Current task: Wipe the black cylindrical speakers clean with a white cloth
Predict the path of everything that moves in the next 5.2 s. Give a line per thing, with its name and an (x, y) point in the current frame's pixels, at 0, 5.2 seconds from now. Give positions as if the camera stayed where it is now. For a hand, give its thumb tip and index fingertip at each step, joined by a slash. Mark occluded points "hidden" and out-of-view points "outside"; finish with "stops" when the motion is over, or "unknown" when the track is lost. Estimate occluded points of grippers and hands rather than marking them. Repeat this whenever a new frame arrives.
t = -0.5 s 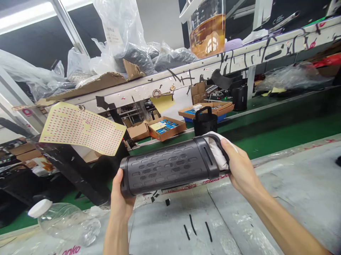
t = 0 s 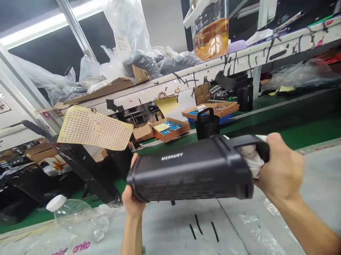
black cylindrical speaker with handle: (192, 170) (187, 195)
white cloth: (255, 157) (233, 156)
right hand: (265, 143)/(254, 161) (239, 135)/(240, 155)

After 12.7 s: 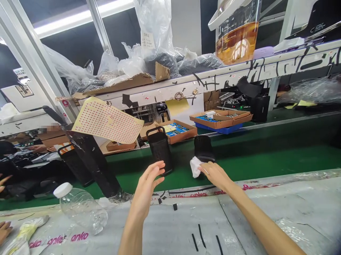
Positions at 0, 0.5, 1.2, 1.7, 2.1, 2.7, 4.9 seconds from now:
black cylindrical speaker with handle: (204, 151) (173, 166) stops
black cylindrical speaker with handle: (160, 150) (160, 150) (160, 150) (143, 164) (211, 174) (188, 181) (204, 220)
white cloth: (196, 166) (190, 181) (175, 133) (148, 138) (179, 143) (252, 155) (191, 218)
left hand: (157, 164)/(163, 163) (186, 186)/(172, 166) (143, 170)/(143, 170) (112, 164)/(122, 165) (152, 163)/(168, 168) (141, 163)/(148, 166) (162, 202)/(164, 191)
right hand: (198, 166)/(203, 171) (197, 163)/(186, 158) (169, 128)/(170, 129) (143, 138)/(151, 141) unknown

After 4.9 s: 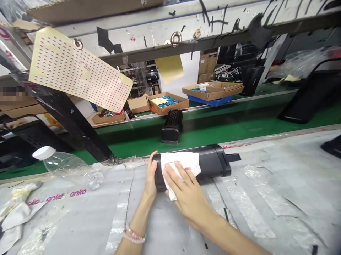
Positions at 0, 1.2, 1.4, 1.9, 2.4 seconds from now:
black cylindrical speaker with handle: (193, 165) (197, 180) (194, 184) (204, 182) (206, 182)
white cloth: (180, 169) (221, 156) (205, 153) (209, 224) (175, 171)
left hand: (155, 159)/(157, 152) (172, 210)/(152, 160) (171, 214)/(152, 164) stops
right hand: (171, 189)/(162, 172) (216, 152)/(216, 154) (198, 155)/(200, 162) (203, 203)/(192, 202) (166, 190)/(163, 172)

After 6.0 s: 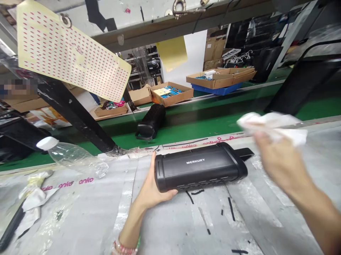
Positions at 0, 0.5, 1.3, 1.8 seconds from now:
black cylindrical speaker with handle: (200, 168) (197, 170) (199, 169) (201, 177)
white cloth: (272, 128) (231, 152) (250, 147) (199, 152)
clear plastic bottle with white cap: (74, 158) (74, 158) (74, 158) (81, 156)
left hand: (176, 189)/(151, 152) (175, 191)/(151, 153) (177, 195)/(152, 152) (97, 153)/(72, 148)
right hand: (237, 142)/(227, 138) (214, 163)/(206, 149) (251, 130)/(250, 150) (202, 132)/(198, 134)

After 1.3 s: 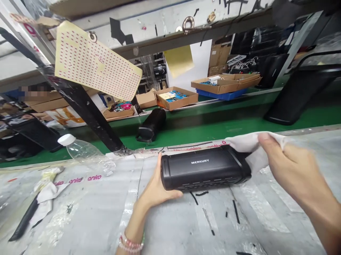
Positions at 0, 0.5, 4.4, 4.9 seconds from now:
black cylindrical speaker with handle: (204, 169) (206, 176) (212, 183) (204, 167)
white cloth: (255, 149) (204, 153) (279, 157) (251, 145)
clear plastic bottle with white cap: (88, 155) (94, 152) (98, 154) (98, 154)
left hand: (182, 193)/(159, 152) (108, 151)/(86, 145) (167, 172)/(172, 169) (157, 162)/(154, 151)
right hand: (255, 133)/(254, 152) (207, 134)/(203, 136) (274, 149)/(285, 176) (253, 148)/(243, 164)

